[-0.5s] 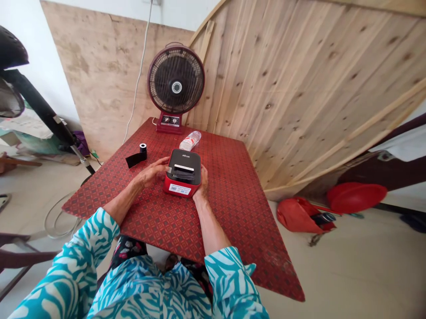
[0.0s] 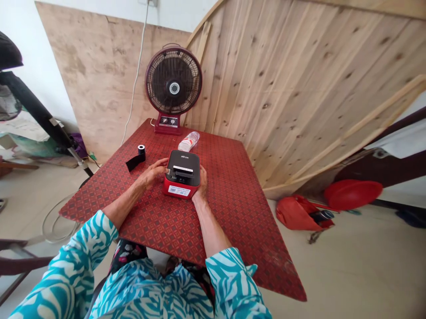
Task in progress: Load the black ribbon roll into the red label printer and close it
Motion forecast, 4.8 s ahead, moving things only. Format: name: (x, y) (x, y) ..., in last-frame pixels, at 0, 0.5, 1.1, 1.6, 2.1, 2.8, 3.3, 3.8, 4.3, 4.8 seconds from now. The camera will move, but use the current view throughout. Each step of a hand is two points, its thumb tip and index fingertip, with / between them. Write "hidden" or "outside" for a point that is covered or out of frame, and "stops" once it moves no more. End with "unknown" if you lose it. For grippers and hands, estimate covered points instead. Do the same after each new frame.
black ribbon roll with white core: (141, 153) (141, 153) (141, 153) (141, 153) (141, 153) (141, 153) (141, 153) (143, 154) (162, 152) (185, 165)
black ribbon roll with white core: hidden (183, 170) (183, 170) (185, 166) (186, 163) (161, 148) stops
left hand: (168, 171)/(171, 159) (168, 172)/(171, 159) (176, 159)/(177, 159) (182, 170)/(185, 171) (182, 168)/(187, 163) (159, 150)/(159, 145) (142, 136)/(141, 133) (145, 155)/(144, 150) (162, 159)/(154, 149) (184, 167)/(184, 160)

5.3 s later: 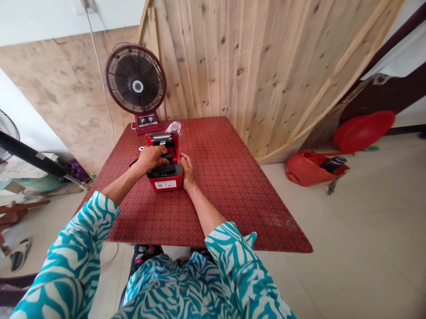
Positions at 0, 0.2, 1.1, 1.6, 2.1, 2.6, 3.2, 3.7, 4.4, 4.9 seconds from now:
left hand: (166, 162)/(164, 154) (166, 162)/(163, 153) (168, 174)/(169, 166) (166, 174)/(166, 175) (162, 181)/(167, 180) (149, 165)/(153, 162) (154, 163)/(153, 157) (151, 171)/(155, 159) (151, 172)/(155, 157) (163, 160)/(171, 160)
right hand: (182, 158)/(179, 154) (181, 158)/(178, 154) (182, 158)/(179, 154) (182, 158)/(179, 155) (181, 133)/(175, 141) (178, 158)/(179, 152) (179, 158)/(179, 150) (184, 161)/(182, 158) stops

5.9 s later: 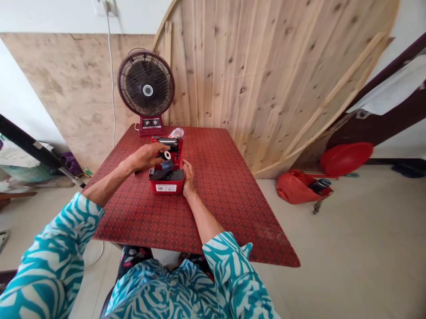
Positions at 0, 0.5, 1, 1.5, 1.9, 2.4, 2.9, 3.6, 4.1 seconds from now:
black ribbon roll with white core: (165, 156) (131, 151) (134, 155) stops
black ribbon roll with white core: (144, 154) (144, 154) (144, 154) (146, 154) (130, 139) (169, 157) (169, 163) (169, 163) (167, 167)
left hand: (161, 159)/(168, 151) (135, 155)/(131, 149) (133, 144)/(136, 142) (144, 154)/(148, 151) (130, 141)/(133, 134) (170, 161)/(171, 154) (165, 165)/(171, 161) (168, 166)/(174, 164) (167, 169)/(169, 168)

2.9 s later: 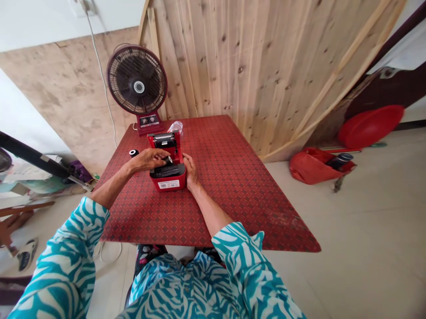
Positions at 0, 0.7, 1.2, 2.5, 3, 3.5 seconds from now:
left hand: (164, 163)/(171, 158) (169, 164)/(175, 161) (167, 167)/(170, 166) (167, 165)/(169, 168) (167, 179)/(172, 180) (166, 182)/(173, 180)

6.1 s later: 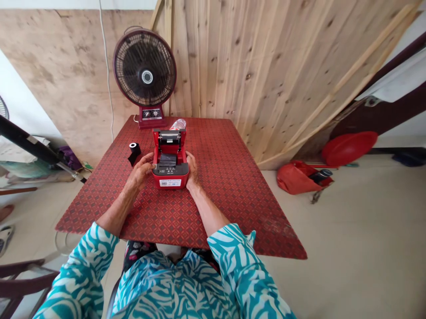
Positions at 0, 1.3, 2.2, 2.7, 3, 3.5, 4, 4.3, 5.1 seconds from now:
black ribbon roll with white core: (134, 150) (134, 150) (134, 150) (134, 150) (134, 151) (165, 153) (171, 155) (171, 158) (170, 162)
black ribbon roll with white core: (168, 159) (172, 156) (146, 142) stops
left hand: (155, 166)/(155, 154) (170, 162)/(173, 158) (144, 144)/(145, 140) (132, 146)/(133, 139) (139, 152)/(137, 148) (163, 159)/(165, 149) (168, 161)/(172, 162) (172, 155)/(173, 156) (170, 162)/(172, 164)

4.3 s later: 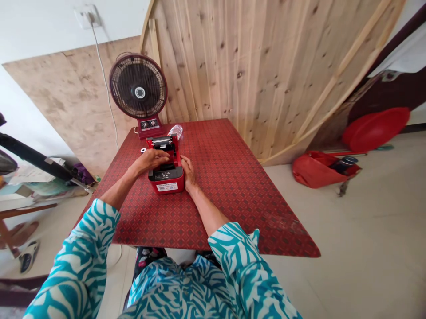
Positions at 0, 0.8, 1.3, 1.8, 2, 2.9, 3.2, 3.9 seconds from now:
left hand: (168, 161)/(170, 161) (166, 168)/(169, 170) (167, 178)/(169, 179) (166, 183)/(170, 182) (165, 186)/(171, 183) (155, 166)/(154, 162) (156, 164)/(155, 160) (151, 164)/(155, 160)
right hand: (183, 160)/(179, 157) (183, 160)/(180, 157) (183, 162)/(181, 158) (182, 137)/(175, 143) (180, 154)/(179, 155) (182, 160)/(181, 156) (184, 159)/(182, 155) (186, 161)/(184, 157)

